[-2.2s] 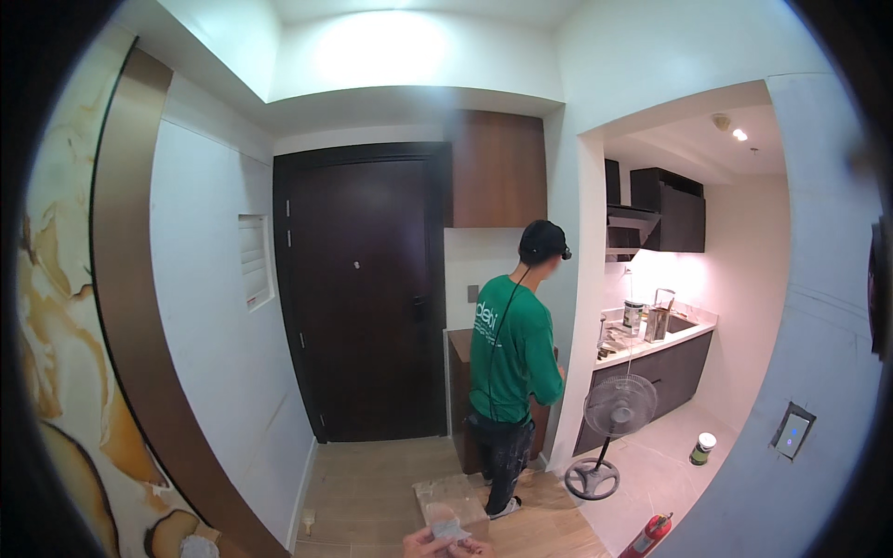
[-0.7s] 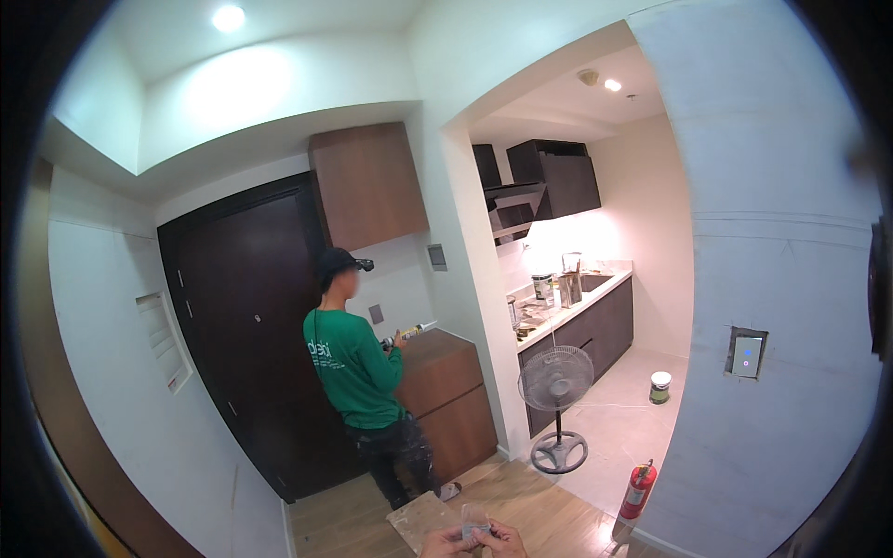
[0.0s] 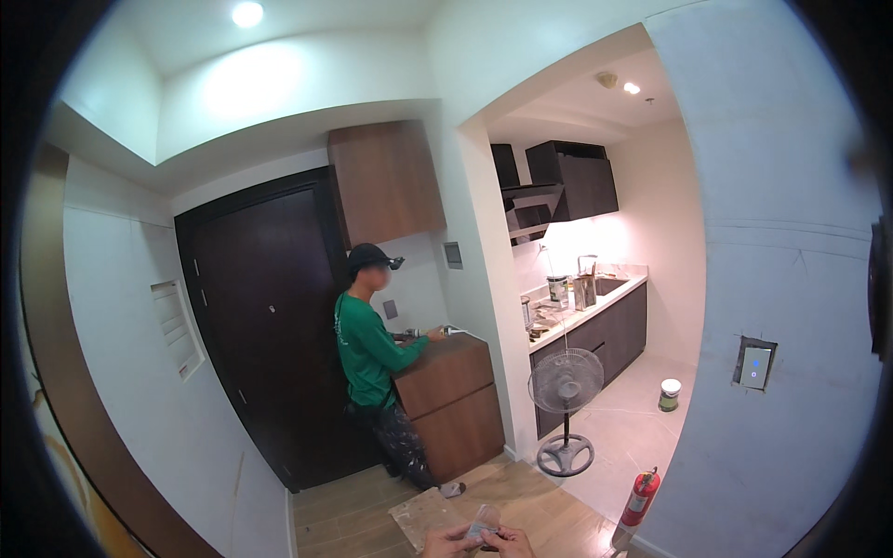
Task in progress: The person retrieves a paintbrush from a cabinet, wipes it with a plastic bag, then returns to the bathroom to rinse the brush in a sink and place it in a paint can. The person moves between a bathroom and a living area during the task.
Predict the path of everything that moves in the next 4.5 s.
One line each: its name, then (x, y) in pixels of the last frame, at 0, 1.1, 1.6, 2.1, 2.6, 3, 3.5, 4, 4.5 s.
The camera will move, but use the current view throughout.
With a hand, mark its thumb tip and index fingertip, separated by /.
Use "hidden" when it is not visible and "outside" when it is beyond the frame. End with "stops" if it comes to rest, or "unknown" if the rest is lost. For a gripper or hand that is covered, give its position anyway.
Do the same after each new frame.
wooden-handled paintbrush with plastic wrap: (481, 527) (434, 539) (410, 545) (436, 548) outside outside outside outside outside
left hand: (480, 535)/(484, 526) (440, 547)/(442, 535) (416, 551)/(416, 542) (421, 553)/(425, 544) outside outside outside outside outside
right hand: (483, 533)/(475, 529) (441, 546)/(445, 548) (416, 552)/(416, 553) (448, 540)/(432, 553) outside outside outside outside outside

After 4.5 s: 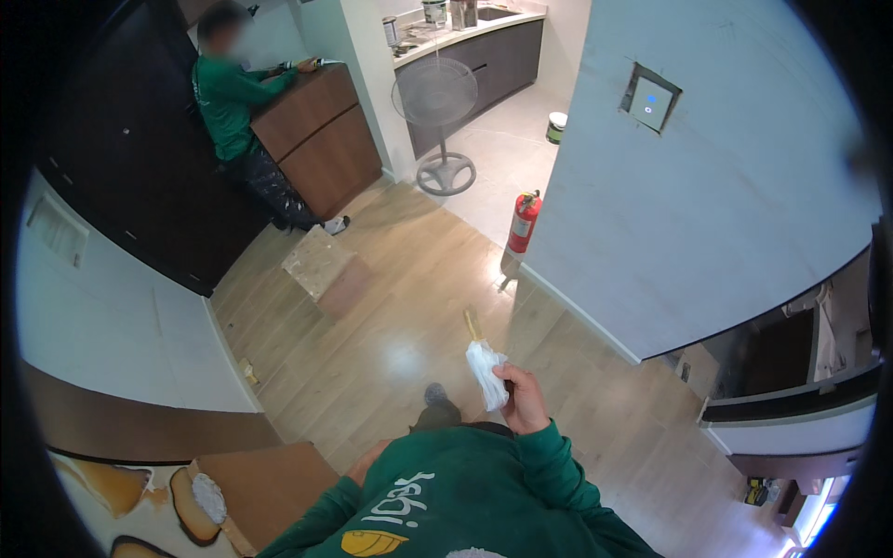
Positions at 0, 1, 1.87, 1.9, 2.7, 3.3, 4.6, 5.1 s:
wooden-handled paintbrush with plastic wrap: (484, 365) (419, 208) (473, 142) (472, 140) (419, 115) (418, 96) (416, 92) (414, 89)
left hand: (402, 455)/(394, 457) (398, 281)/(401, 286) (443, 159)/(449, 166) (444, 156)/(449, 163) (403, 117)/(410, 119) (404, 105)/(414, 108) (399, 95)/(410, 98) (399, 93)/(410, 97)
right hand: (500, 367)/(486, 367) (430, 209)/(425, 212) (480, 143)/(486, 145) (480, 141)/(486, 143) (427, 110)/(423, 112) (425, 89)/(427, 92) stops

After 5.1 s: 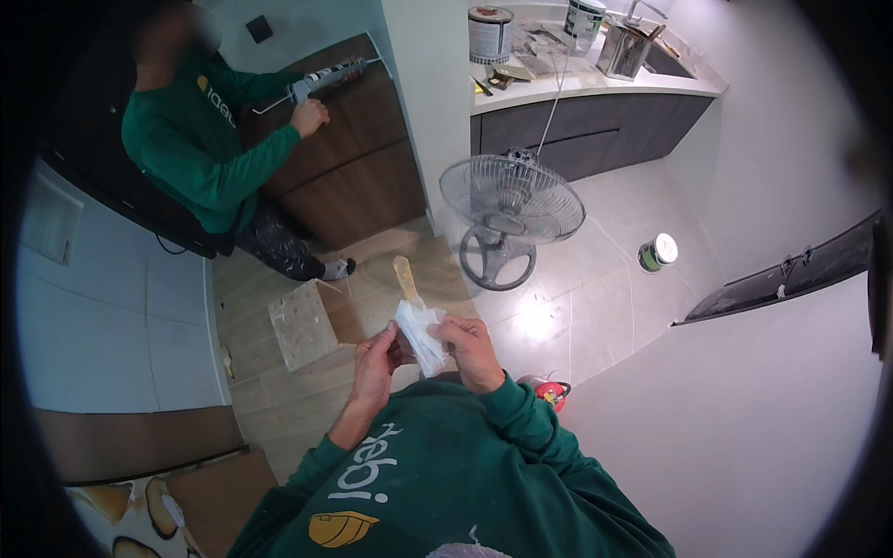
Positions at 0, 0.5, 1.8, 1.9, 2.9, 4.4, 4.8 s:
wooden-handled paintbrush with plastic wrap: (419, 325) (422, 326) (409, 320) (408, 320) (407, 325) (402, 322) (397, 321)
right hand: (433, 329)/(436, 340) (436, 329)/(434, 339) (423, 322)/(428, 336) (423, 323)/(427, 337) (421, 327)/(425, 341) (415, 324)/(421, 337) (411, 321)/(417, 334)

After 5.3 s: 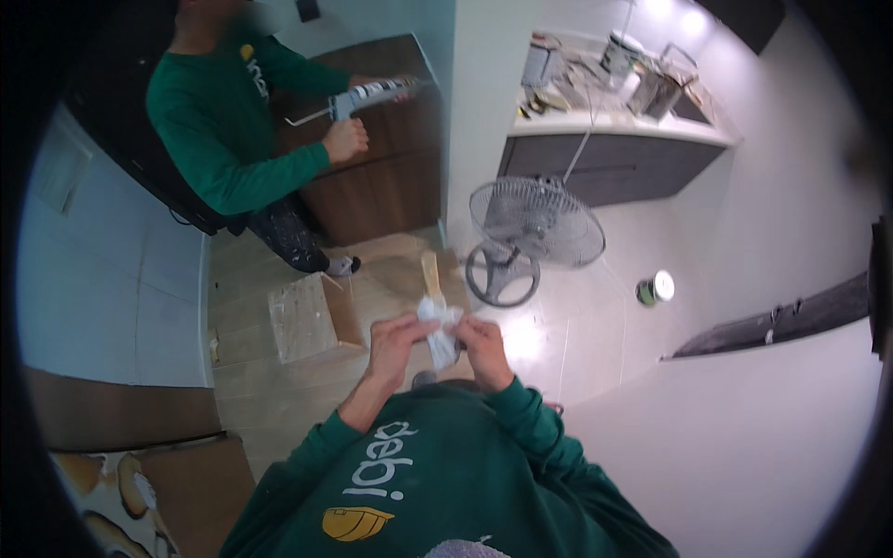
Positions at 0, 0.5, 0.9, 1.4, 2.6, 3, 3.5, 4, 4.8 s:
wooden-handled paintbrush with plastic wrap: (438, 318) (466, 306) (504, 376) outside outside outside outside outside outside
left hand: (430, 321)/(436, 322) (465, 297)/(472, 299) (503, 374)/(508, 372) (504, 557)/(515, 550) outside outside outside outside outside
right hand: (453, 324)/(445, 331) (484, 321)/(472, 322) (508, 397)/(522, 381) outside outside outside outside outside outside

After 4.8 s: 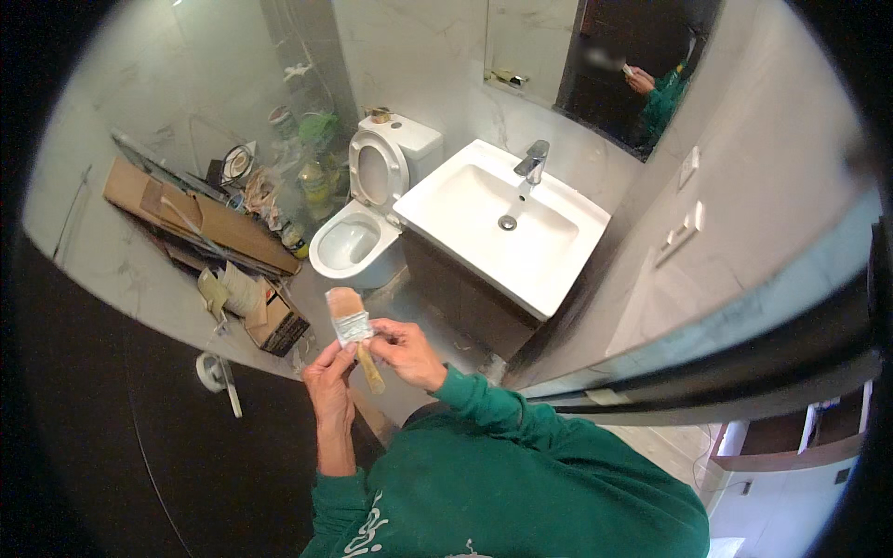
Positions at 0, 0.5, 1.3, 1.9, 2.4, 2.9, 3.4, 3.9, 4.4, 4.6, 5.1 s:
wooden-handled paintbrush with plastic wrap: (354, 332) (378, 230) (481, 171) (496, 168) (490, 158) stops
left hand: (349, 347)/(352, 334) (366, 235)/(373, 234) (301, 328)/(300, 332) (299, 283)/(301, 292) (296, 286)/(295, 291) (339, 196)/(339, 200) (368, 121)/(368, 126) (384, 117)/(380, 120) (381, 117)/(379, 118) (380, 117)/(379, 118) (380, 118)/(372, 122)
right hand: (367, 341)/(359, 331) (377, 235)/(376, 235) (485, 168)/(484, 174) (501, 166)/(498, 175) (453, 227)/(454, 233) (430, 302)/(432, 307) (419, 383)/(416, 385) (409, 331)/(409, 337) (395, 360)/(394, 362) (408, 337)/(407, 343) (400, 345)/(400, 351)

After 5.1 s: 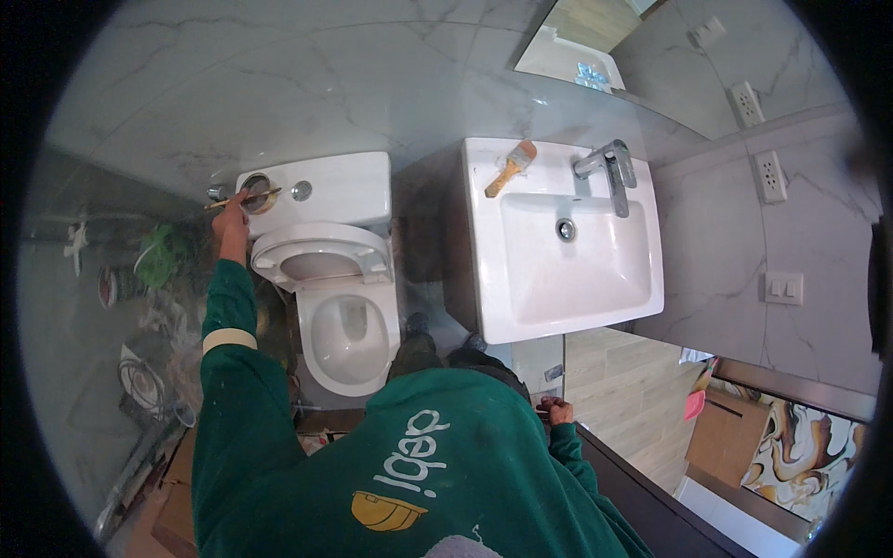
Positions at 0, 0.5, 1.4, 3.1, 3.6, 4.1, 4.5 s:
small tin can with yellow label: (257, 193) (258, 192) (339, 259) (456, 312) (584, 285) (689, 275) (677, 265)
thin wooden artist brush: (243, 199) (241, 207) (304, 267) (469, 343) (613, 321) (700, 304) (691, 300)
left hand: (243, 189)/(239, 205) (240, 189)/(237, 199) (306, 254)/(306, 261) (457, 356)/(469, 329) (432, 384)/(426, 357) (409, 349)/(393, 319) (402, 401)/(391, 398)
right hand: (544, 398)/(542, 398) (545, 391)/(542, 391) (511, 331)/(509, 318) (484, 299)/(465, 288) (620, 280)/(546, 261) (694, 282)/(638, 239) (677, 283)/(632, 231)

